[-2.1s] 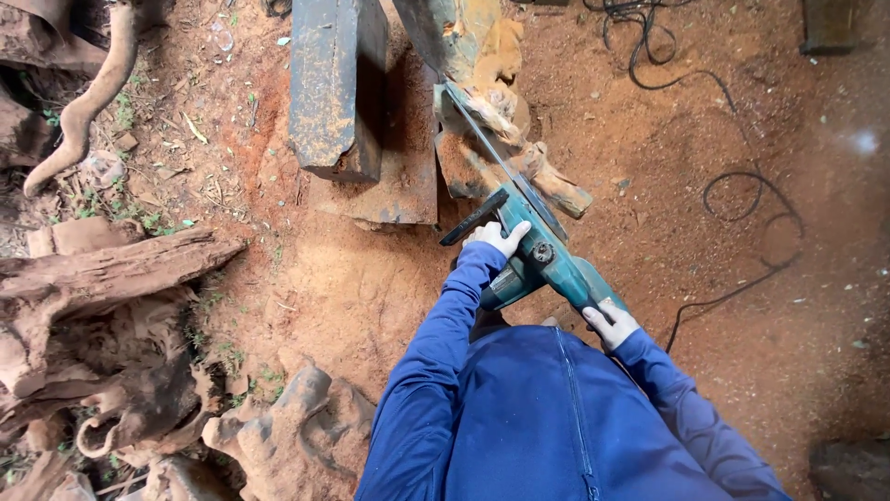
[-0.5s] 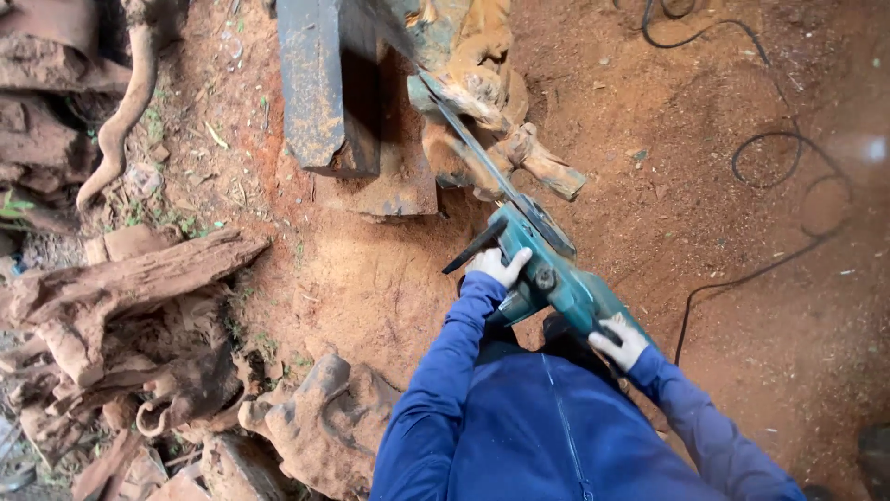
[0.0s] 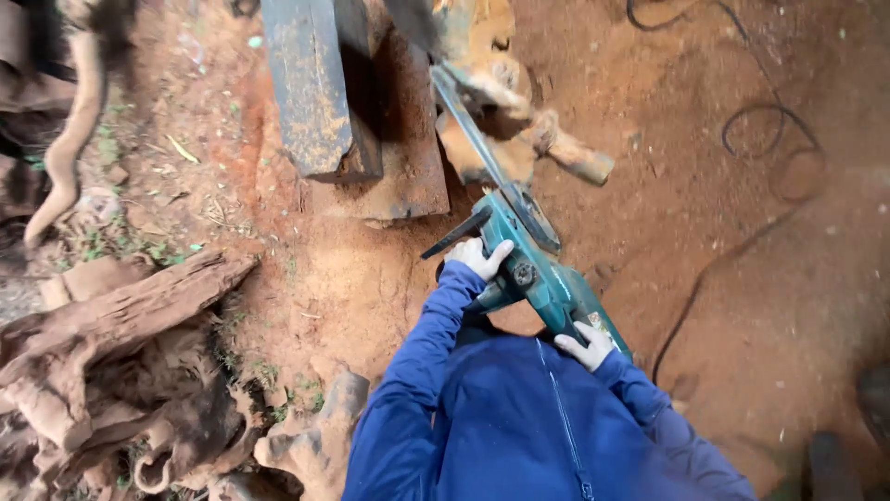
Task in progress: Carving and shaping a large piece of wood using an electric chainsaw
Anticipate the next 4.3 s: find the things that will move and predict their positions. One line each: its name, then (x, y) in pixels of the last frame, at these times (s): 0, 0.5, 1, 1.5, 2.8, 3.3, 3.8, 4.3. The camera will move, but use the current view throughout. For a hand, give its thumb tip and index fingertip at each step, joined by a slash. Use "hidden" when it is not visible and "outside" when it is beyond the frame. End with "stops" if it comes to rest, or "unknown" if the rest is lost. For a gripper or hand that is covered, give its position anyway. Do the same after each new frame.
teal electric chainsaw: (523, 250) (495, 251) (499, 252) (506, 255) (497, 241) (499, 237) (500, 236) (500, 245)
left hand: (510, 243)/(486, 258) (475, 243)/(454, 254) (479, 247)/(457, 258) (483, 251)/(462, 261) (478, 228)/(457, 232) (478, 224)/(460, 228) (482, 227)/(461, 231) (484, 234)/(465, 236)
right hand: (549, 339)/(561, 328) (509, 342)/(527, 348) (511, 343)/(529, 345) (513, 348)/(530, 350) (505, 329)/(525, 328) (502, 325)/(527, 310) (505, 324)/(523, 329) (509, 331)/(529, 321)

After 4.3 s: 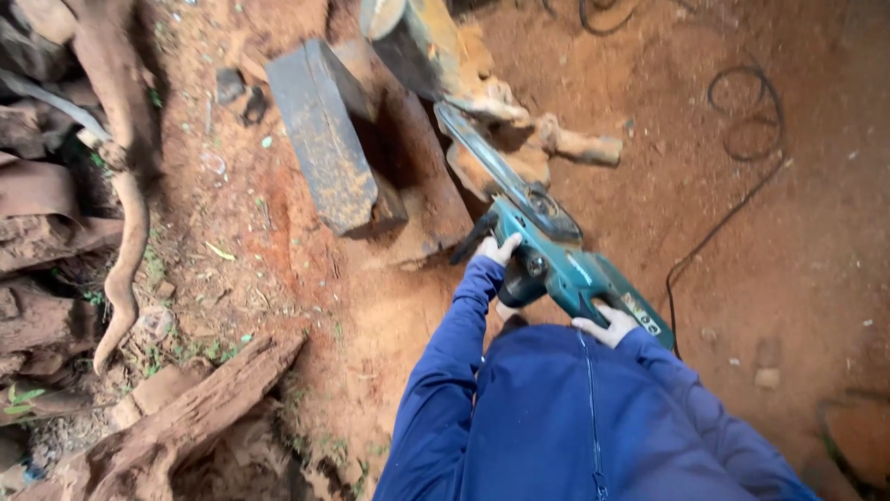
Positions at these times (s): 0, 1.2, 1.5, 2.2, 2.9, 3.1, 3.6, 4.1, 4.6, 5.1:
teal electric chainsaw: (540, 242) (548, 246) (547, 247) (550, 249) (551, 251) (550, 253) (553, 256) (557, 257) (548, 248) (532, 242)
left hand: (523, 234)/(504, 245) (523, 242)/(504, 254) (522, 243)/(503, 256) (523, 243)/(503, 254) (528, 244)/(507, 255) (530, 245)/(506, 255) (529, 248)/(507, 257) (534, 249)/(513, 259) (531, 235)/(507, 248) (515, 229)/(492, 242)
right hand: (573, 320)/(589, 309) (576, 324)/(596, 325) (576, 325)/(595, 326) (573, 323)/(594, 326) (573, 327)/(592, 329) (574, 328)/(594, 330) (579, 332)/(597, 334) (583, 333)/(602, 334) (579, 326)/(596, 330) (560, 319)/(572, 317)

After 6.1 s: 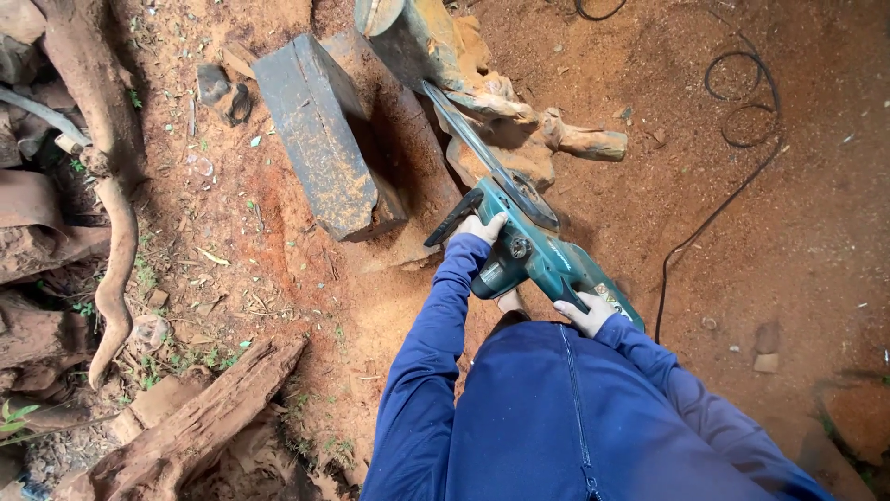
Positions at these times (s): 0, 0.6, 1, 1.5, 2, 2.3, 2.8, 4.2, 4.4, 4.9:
teal electric chainsaw: (519, 225) (517, 225) (517, 224) (520, 212) (518, 176) (512, 175) (511, 177) (534, 208) (546, 205) (569, 197)
left hand: (507, 215)/(481, 227) (505, 213)/(480, 227) (505, 213)/(480, 225) (521, 204)/(495, 225) (520, 168)/(492, 194) (512, 167)/(484, 191) (510, 168)/(482, 190) (544, 204)/(516, 231) (548, 202)/(520, 232) (581, 189)/(553, 215)
right hand: (553, 303)/(567, 309) (553, 304)/(566, 310) (553, 302)/(566, 308) (583, 278)/(586, 272) (595, 239)/(595, 262) (587, 242)/(587, 266) (585, 243)/(583, 270) (670, 268)/(647, 246) (853, 239)/(798, 250) (665, 229)/(651, 212)

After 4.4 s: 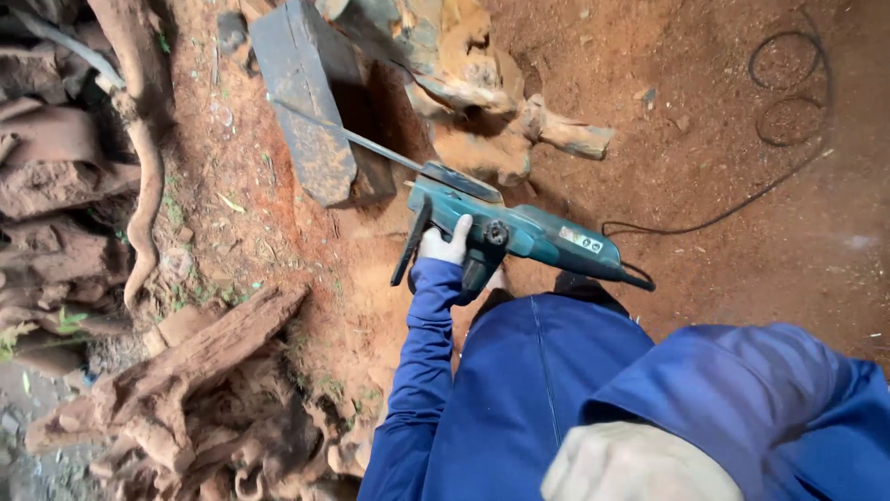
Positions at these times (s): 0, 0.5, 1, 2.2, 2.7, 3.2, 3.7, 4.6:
teal electric chainsaw: (477, 216) (507, 208) (508, 167) (496, 177) (494, 186) (480, 177) (475, 182) (477, 189)
left hand: (472, 216)/(454, 237) (505, 206)/(488, 224) (495, 166)/(476, 186) (482, 176)/(464, 195) (485, 179)/(466, 203) (478, 168)/(451, 190) (472, 176)/(447, 196) (465, 191)/(445, 212)
right hand: (561, 359)/(533, 353) (603, 252)/(597, 230) (587, 226)/(599, 241) (565, 242)/(578, 257) (560, 255)/(568, 242) (534, 251)/(535, 250) (527, 250)/(536, 266) (514, 266)/(528, 273)

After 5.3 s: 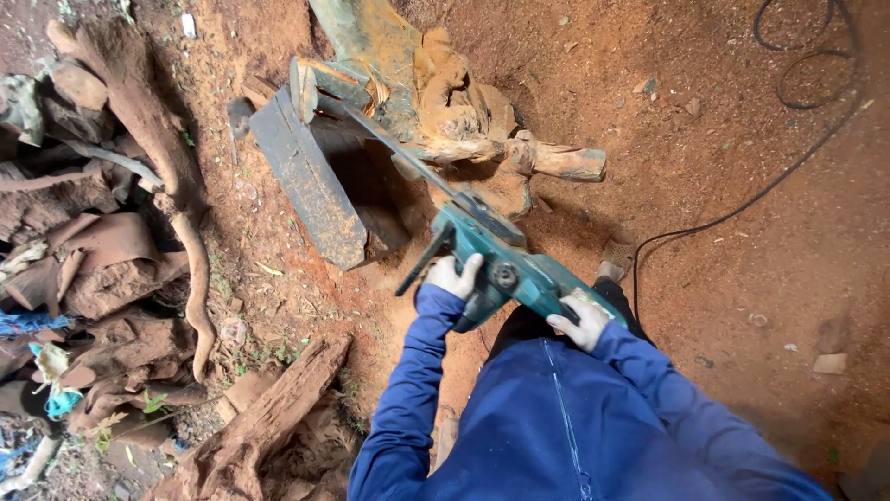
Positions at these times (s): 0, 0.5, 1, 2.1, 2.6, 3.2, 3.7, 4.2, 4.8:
teal electric chainsaw: (491, 249) (543, 219) (527, 218) (525, 221) (523, 220) (525, 218) (534, 216) (533, 203) (530, 200)
left hand: (480, 256)/(465, 276) (544, 217)/(524, 236) (516, 219)/(502, 233) (504, 229)/(494, 246) (503, 226)/(494, 244) (505, 224)/(494, 242) (526, 219)/(509, 235) (532, 199)/(509, 227) (521, 200)/(503, 226)
right hand: (547, 313)/(555, 303) (610, 280)/(615, 275) (589, 276)/(609, 280) (579, 280)/(595, 275) (580, 277)/(596, 274) (577, 276)/(594, 273) (597, 275)/(610, 267) (605, 251)/(621, 261) (599, 248)/(623, 255)

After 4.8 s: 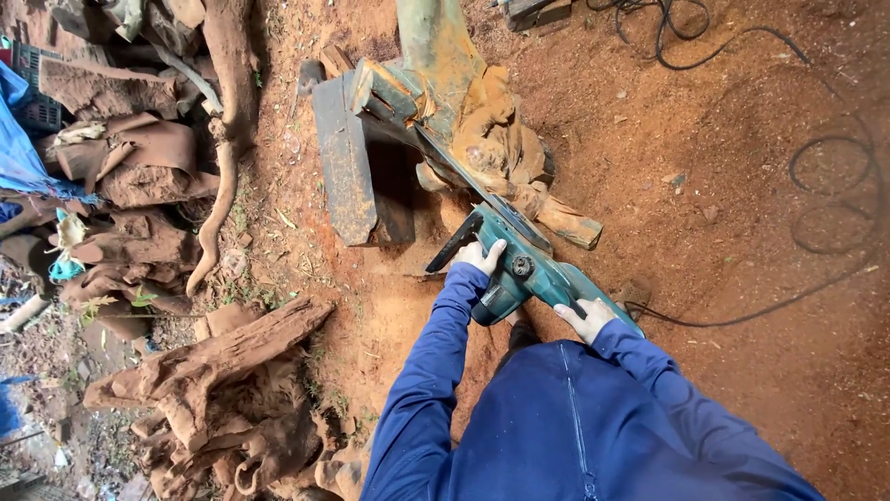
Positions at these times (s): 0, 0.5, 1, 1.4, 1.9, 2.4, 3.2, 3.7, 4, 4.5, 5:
right hand: (556, 307)/(577, 321) (555, 307)/(578, 321) (555, 308)/(577, 323) (551, 310)/(573, 322) (553, 311)/(575, 323) (559, 314)/(574, 330) (565, 318)/(581, 330) stops

